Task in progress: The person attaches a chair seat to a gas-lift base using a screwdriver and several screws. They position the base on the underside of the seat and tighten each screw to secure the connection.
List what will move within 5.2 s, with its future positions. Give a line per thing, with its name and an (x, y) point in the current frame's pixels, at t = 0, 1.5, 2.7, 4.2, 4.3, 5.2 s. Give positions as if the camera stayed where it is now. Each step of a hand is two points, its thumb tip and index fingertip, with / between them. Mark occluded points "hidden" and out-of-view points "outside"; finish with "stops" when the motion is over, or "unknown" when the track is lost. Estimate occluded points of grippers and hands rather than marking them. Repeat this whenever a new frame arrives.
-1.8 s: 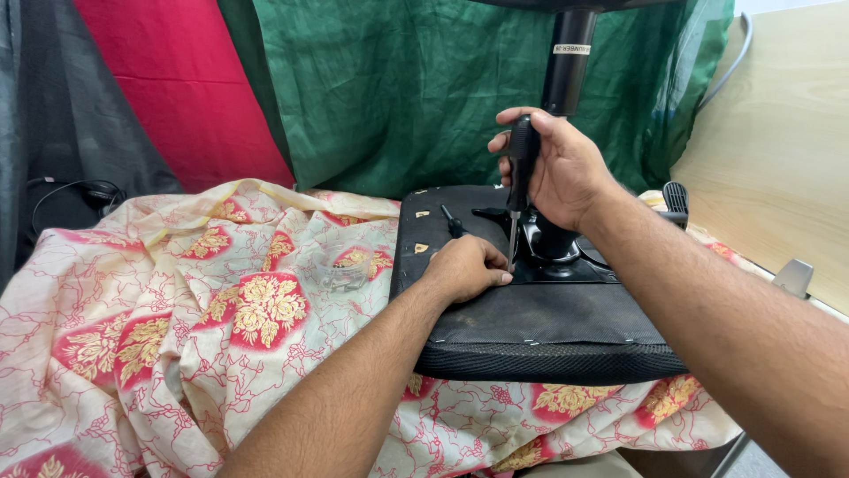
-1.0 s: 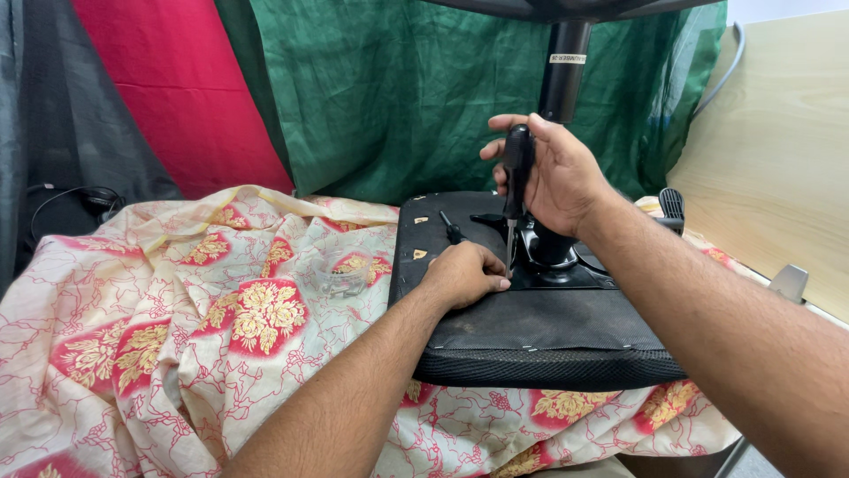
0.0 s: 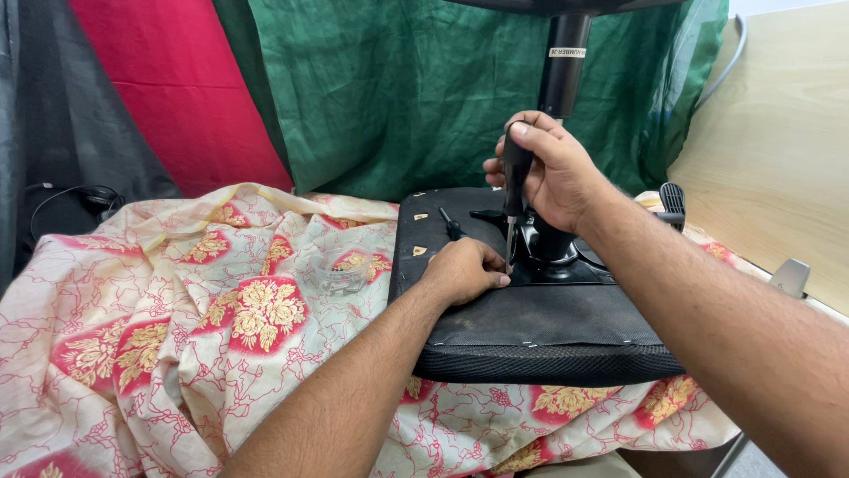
right hand: (519, 127)/(513, 124) (515, 128)/(505, 122) (509, 174)/(509, 131) (514, 152)/(504, 134) (514, 153)/(506, 132) (510, 178)/(512, 133)

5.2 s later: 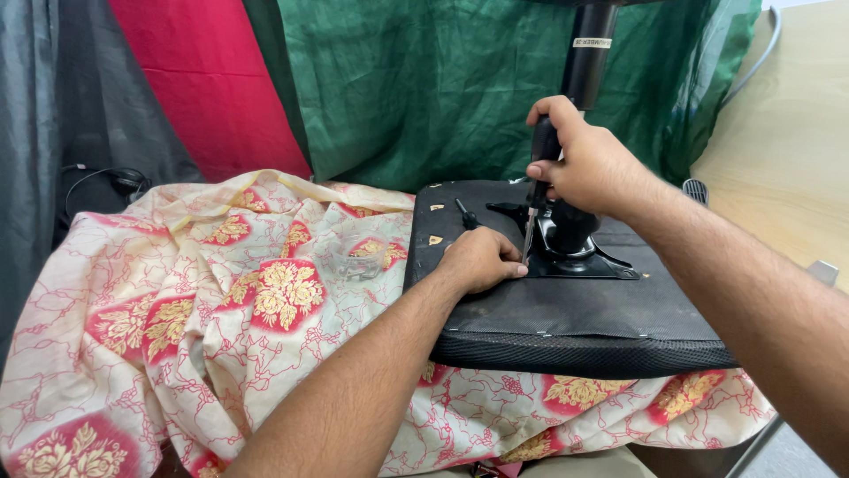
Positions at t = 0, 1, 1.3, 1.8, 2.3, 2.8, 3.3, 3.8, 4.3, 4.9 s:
long black-handled screwdriver: (539, 183) (543, 185) (547, 186) (600, 201) (586, 234) (584, 239) (585, 240) (600, 237) (713, 223) (729, 224)
small silver screw: hidden hidden hidden hidden hidden hidden hidden (459, 206) (630, 278) (633, 278)
left hand: (523, 275)/(519, 263) (520, 272)/(516, 265) (520, 273)/(517, 263) (453, 226)/(454, 216) (339, 242)/(342, 235) (342, 250)/(366, 251) (346, 249)/(362, 253) (457, 212)/(455, 200) (626, 288)/(627, 276) (622, 267)/(634, 271)
right hand: (533, 171)/(537, 125) (534, 166)/(555, 112) (540, 165)/(560, 114) (612, 185)/(658, 155) (593, 230)/(636, 203) (593, 233)/(634, 206) (593, 233)/(636, 206) (611, 228)/(654, 204) (722, 209)/(772, 174) (747, 207)/(795, 169)

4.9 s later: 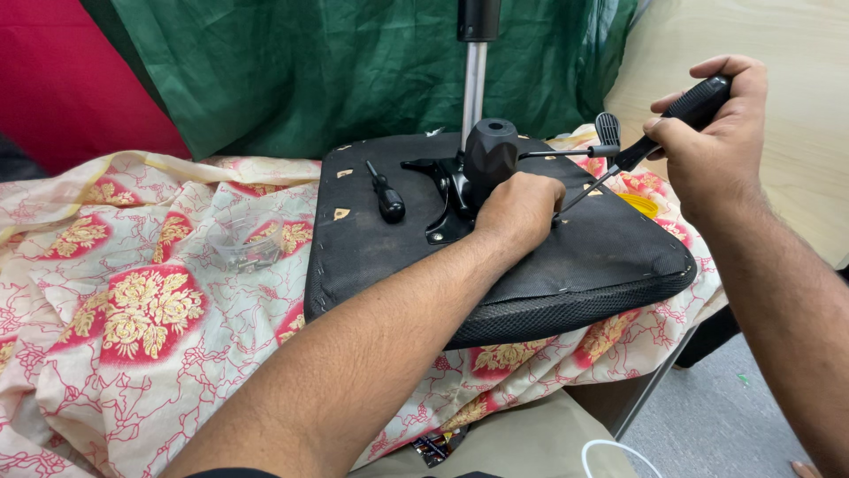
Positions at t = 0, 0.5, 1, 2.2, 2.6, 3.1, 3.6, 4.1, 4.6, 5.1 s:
long black-handled screwdriver: (642, 149) (635, 122) (610, 116) (583, 111) (590, 112) (586, 114) (578, 115) (579, 116) (580, 117) (590, 117)
left hand: (544, 208)/(556, 210) (557, 219)/(555, 210) (553, 214)/(539, 188) (559, 219)/(544, 188) (564, 220)/(547, 188) (558, 215)/(548, 193) (561, 218)/(548, 192) (568, 221)/(549, 195) (563, 217)/(550, 190) (558, 211)/(550, 191)
right hand: (658, 128)/(701, 80) (647, 97)/(695, 37) (611, 93)/(643, 30) (579, 67)/(599, 18) (607, 27)/(602, 29) (636, 20)/(593, 34) (601, 26)/(591, 23) (606, 23)/(587, 23) (625, 17)/(594, 24) (633, 14)/(604, 35)

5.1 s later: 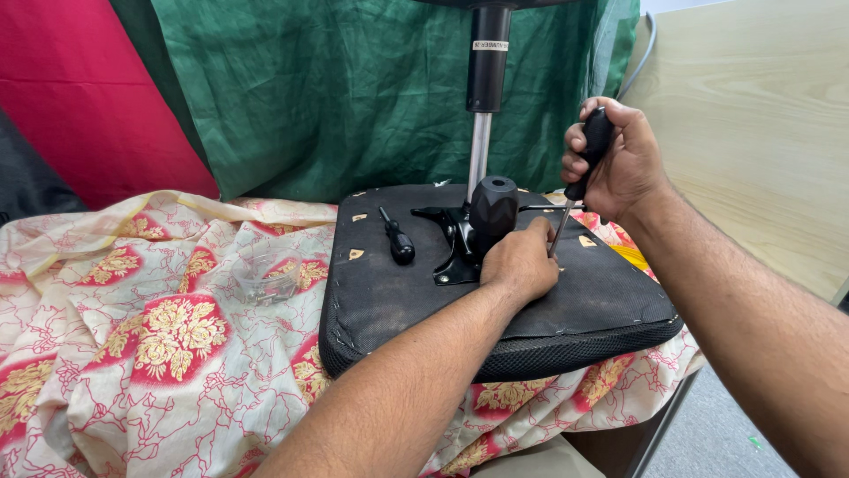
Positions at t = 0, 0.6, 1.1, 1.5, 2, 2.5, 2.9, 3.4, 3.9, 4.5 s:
long black-handled screwdriver: (580, 179) (579, 180) (584, 177) (580, 176) (578, 175) (577, 176) (577, 176) (583, 176) (573, 170) (605, 163)
left hand: (554, 260)/(547, 241) (560, 261)/(547, 239) (553, 257)/(548, 242) (561, 259)/(549, 242) (563, 262)/(548, 246) (554, 254)/(548, 242) (553, 253)/(548, 243) (554, 252)/(550, 242) (550, 252)/(546, 241) (536, 261)/(545, 240)
right hand: (612, 99)/(589, 114) (615, 98)/(592, 120) (628, 104)/(591, 113) (626, 101)/(592, 108) (609, 97)/(590, 100) (606, 102)/(589, 104) (615, 106)/(590, 107) (618, 108)/(608, 104) (575, 145)/(571, 119) (606, 133)/(610, 89)

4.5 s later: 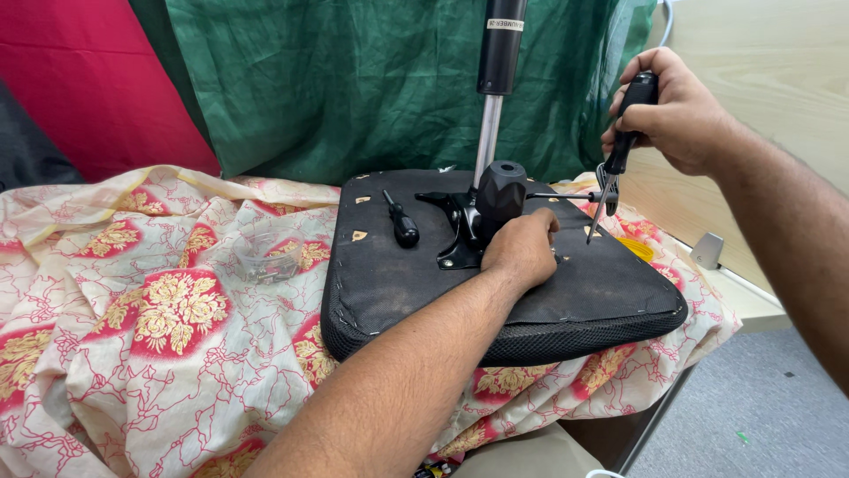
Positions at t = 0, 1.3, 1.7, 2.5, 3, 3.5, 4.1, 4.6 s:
long black-handled screwdriver: (618, 154) (606, 170) (603, 169) (598, 171) (593, 171) (605, 176) (588, 167) (585, 164)
left hand: (544, 251)/(553, 231) (541, 214)/(488, 157) (525, 215)/(486, 173) (522, 212)/(515, 148) (564, 268)/(545, 228) (559, 259)/(547, 219) stops
right hand: (621, 123)/(628, 77) (614, 140)/(642, 96) (610, 136)/(638, 94) (606, 140)/(630, 96) (608, 142)/(613, 97) (603, 151)/(637, 110) (587, 135)/(594, 123) (576, 133)/(592, 119)

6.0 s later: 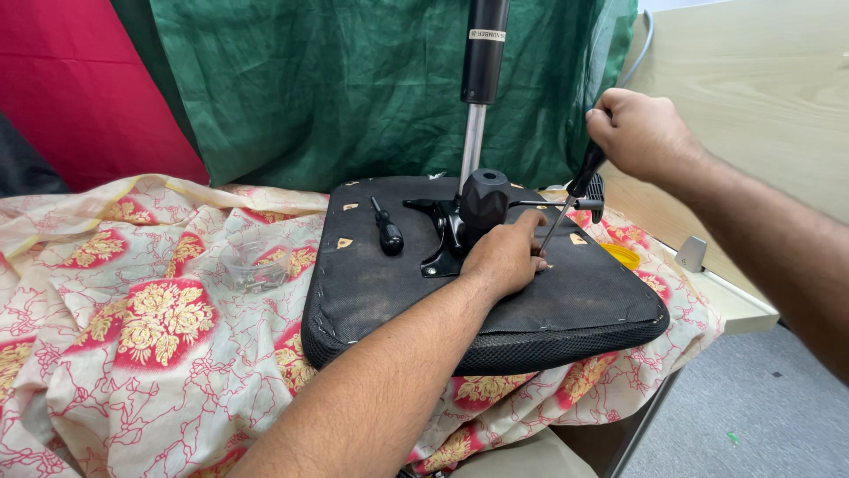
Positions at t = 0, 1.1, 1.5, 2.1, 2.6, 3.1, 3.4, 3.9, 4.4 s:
long black-handled screwdriver: (580, 182) (574, 170) (581, 173) (571, 166) (573, 166) (564, 168) (568, 169) stops
left hand: (544, 265)/(543, 224) (544, 257)/(543, 239) stops
right hand: (586, 116)/(599, 122) (579, 154)/(573, 126) (578, 155)/(595, 126) (574, 127)/(575, 121) (579, 131)/(566, 118) (555, 121)/(579, 108) (572, 126)/(569, 112) (567, 133)/(564, 124) (566, 125)/(598, 125)

